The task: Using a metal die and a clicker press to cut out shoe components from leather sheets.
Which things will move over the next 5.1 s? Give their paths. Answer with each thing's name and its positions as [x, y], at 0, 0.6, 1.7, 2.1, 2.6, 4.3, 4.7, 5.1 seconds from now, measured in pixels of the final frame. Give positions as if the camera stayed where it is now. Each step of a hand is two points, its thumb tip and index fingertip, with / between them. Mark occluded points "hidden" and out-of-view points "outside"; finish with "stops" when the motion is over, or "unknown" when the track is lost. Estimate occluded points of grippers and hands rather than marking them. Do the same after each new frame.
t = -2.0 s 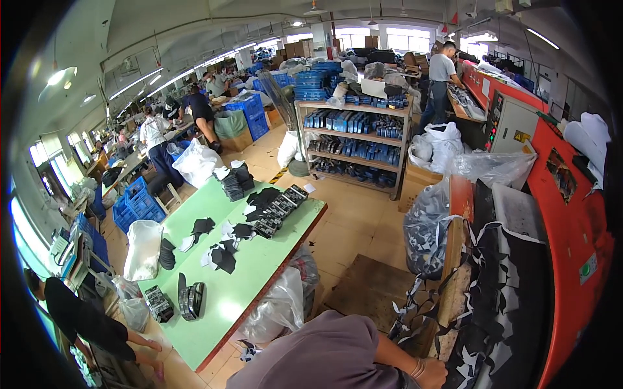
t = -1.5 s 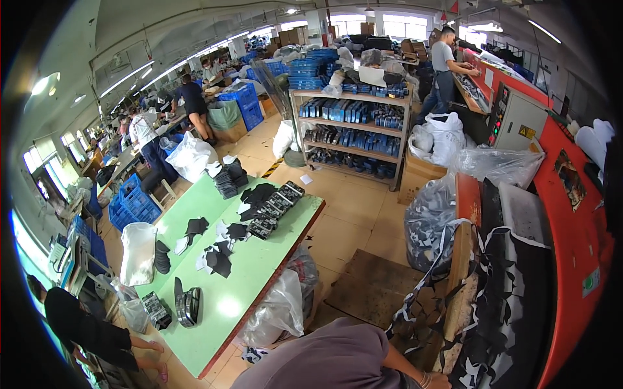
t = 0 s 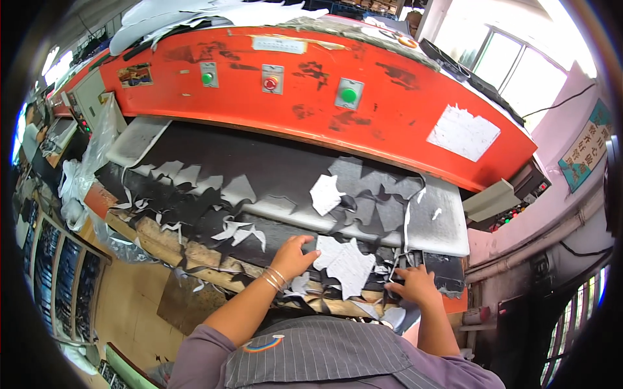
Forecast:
stack of grey-backed leather cutouts: [346, 264] [358, 264] [326, 261] [274, 344] [231, 374] outside stops
grey-backed black leather cutout: [326, 194] [326, 187] [385, 247] hidden hidden hidden hidden hidden
tangled web of leather scrap: [229, 248] [229, 248] [229, 248] [229, 248] [229, 248] [244, 268] [252, 312] [300, 292]
left hand: [318, 253]/[309, 240] [343, 263]/[329, 237] [296, 270]/[286, 260] [270, 339]/[267, 324] [227, 364]/[225, 349] outside [230, 344]/[235, 342] [271, 325]/[250, 305]
right hand: [387, 284]/[397, 269] [328, 206]/[327, 195] [396, 228]/[387, 224] [391, 274]/[389, 246] [340, 287]/[340, 265] [194, 308]/[193, 303] outside/[237, 386] unknown

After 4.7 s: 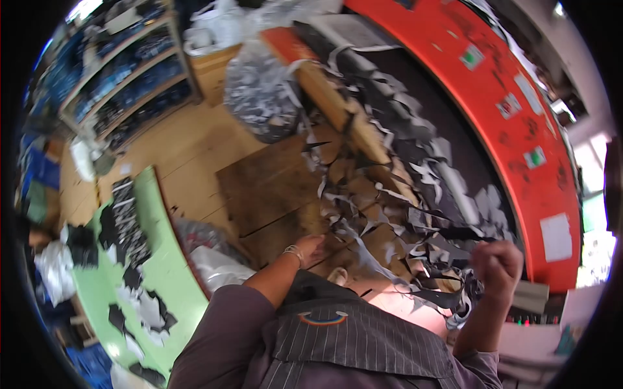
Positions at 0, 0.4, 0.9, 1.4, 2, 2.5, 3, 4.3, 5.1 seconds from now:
metal cutting die: hidden hidden [500, 287] hidden hidden hidden hidden hidden [508, 262]
tangled web of leather scrap: [394, 224] [426, 235] [387, 231] [459, 210] [435, 188] [441, 176] [424, 157] [457, 191] [422, 207]
left hand: [323, 238]/[323, 239] [366, 246]/[361, 218] [406, 267]/[410, 267] [394, 263]/[399, 244] [444, 265]/[447, 255] [455, 256]/[454, 249] [434, 222]/[428, 213] [465, 128]/[470, 124] [435, 200]/[442, 189]
right hand: [488, 263]/[481, 256] [554, 336]/[559, 323] [386, 299]/[409, 262] [529, 257]/[523, 249] [459, 280]/[458, 265] [425, 260]/[426, 250] [402, 229]/[402, 221] [495, 250]/[497, 234] [518, 265]/[515, 269]

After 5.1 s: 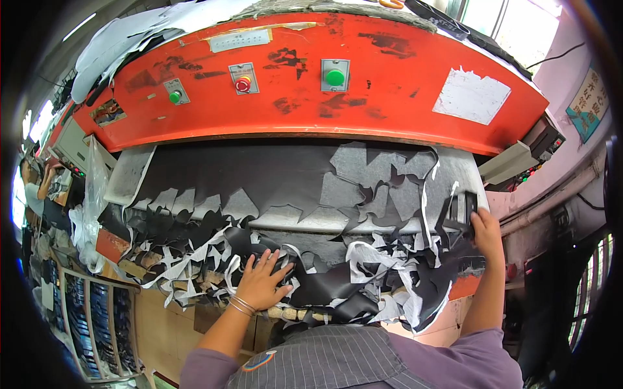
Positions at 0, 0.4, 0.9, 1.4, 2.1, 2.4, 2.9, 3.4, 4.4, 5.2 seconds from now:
metal cutting die: [459, 212] [310, 180] [302, 178] [308, 181] [301, 168] [299, 166] [302, 170] [304, 174] hidden hidden
tangled web of leather scrap: [307, 274] [272, 265] [252, 262] [274, 269] [274, 269] [274, 269] [274, 269] [274, 269] [292, 224] [248, 234]
left hand: [290, 289]/[290, 265] [291, 288]/[291, 264] [274, 284]/[272, 254] [237, 209]/[239, 195] [274, 185]/[276, 154] [271, 183]/[272, 151] [274, 188]/[277, 157] [279, 191]/[278, 160] [292, 246]/[291, 242] [329, 261]/[324, 254]
right hand: [474, 214]/[474, 220] [324, 173]/[331, 176] [293, 161]/[287, 155] [322, 177]/[328, 180] [314, 199]/[331, 172] [313, 196]/[329, 170] [315, 201]/[332, 175] [316, 202]/[334, 176] [312, 268]/[320, 251] unknown

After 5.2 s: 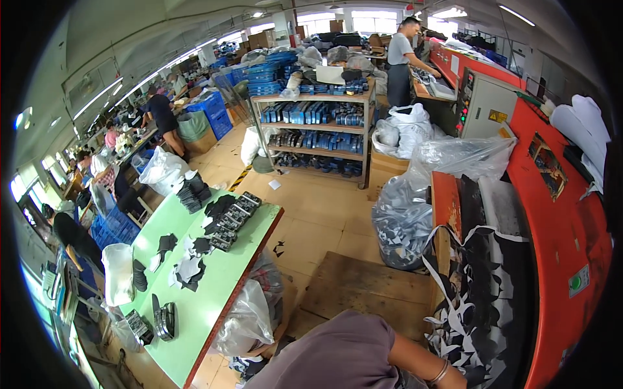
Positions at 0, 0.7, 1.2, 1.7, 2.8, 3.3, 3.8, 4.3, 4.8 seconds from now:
metal cutting die: hidden outside outside [494, 372] [515, 370] [514, 369] hidden hidden hidden
tangled web of leather scrap: [462, 336] [439, 363] stops
grey-backed black leather cutout: hidden [477, 386] outside outside hidden hidden hidden hidden hidden
left hand: outside outside outside/[490, 383] [469, 385]/[473, 380] [504, 367]/[521, 351] [505, 366]/[522, 351] [520, 332]/[518, 328] [536, 255]/[525, 256] [403, 366]/[420, 366]

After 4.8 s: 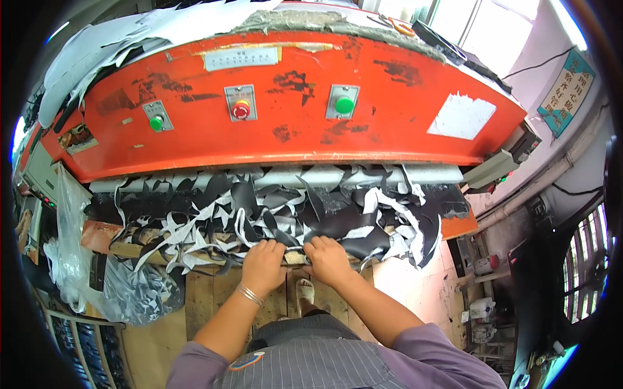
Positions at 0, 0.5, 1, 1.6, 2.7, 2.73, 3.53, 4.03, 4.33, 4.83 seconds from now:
metal cutting die: hidden hidden [310, 124] [328, 194] [268, 161] [269, 157] [273, 152] [270, 145] stops
tangled web of leather scrap: [287, 226] [271, 233] [268, 234] [272, 247] stops
grey-backed black leather cutout: hidden hidden [307, 123] [319, 191] [213, 205] stops
left hand: [288, 270]/[283, 254] [300, 231]/[301, 207] [292, 193]/[295, 186] [311, 208]/[316, 198] [261, 186]/[254, 170] [262, 187]/[255, 171] [264, 190]/[259, 170] [263, 188]/[255, 168] stops
right hand: [307, 270]/[310, 254] [316, 204]/[317, 192] [315, 136]/[317, 135] [325, 196]/[323, 193] [267, 142]/[275, 138] [270, 142]/[279, 135] [281, 175]/[289, 154] [281, 169]/[296, 137] [277, 167]/[284, 147] [276, 167]/[282, 150]

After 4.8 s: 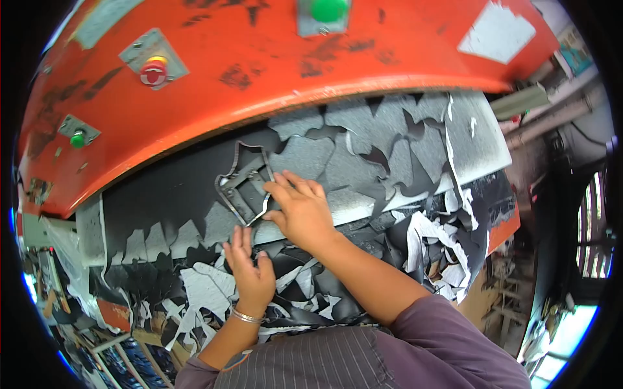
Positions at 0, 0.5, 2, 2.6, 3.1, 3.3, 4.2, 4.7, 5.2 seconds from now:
metal cutting die: [245, 183] hidden [262, 185] [272, 272] [249, 144] [242, 140] [245, 131] hidden hidden
grey-backed black leather cutout: hidden hidden hidden [256, 265] [236, 282] stops
left hand: [262, 256]/[238, 229] [83, 253]/[72, 240] [227, 244]/[234, 225] [261, 289]/[244, 261] [200, 268]/[177, 234] [234, 199]/[208, 168] [238, 166]/[216, 140] [156, 185]/[159, 177] [128, 281]/[135, 286]
right hand: [268, 216]/[268, 186] [483, 144]/[542, 89] [252, 213]/[268, 200] [277, 293]/[271, 283] [258, 169]/[257, 149] [260, 156]/[266, 127] [267, 147]/[278, 119] [349, 81]/[375, 54] [383, 222]/[444, 168]

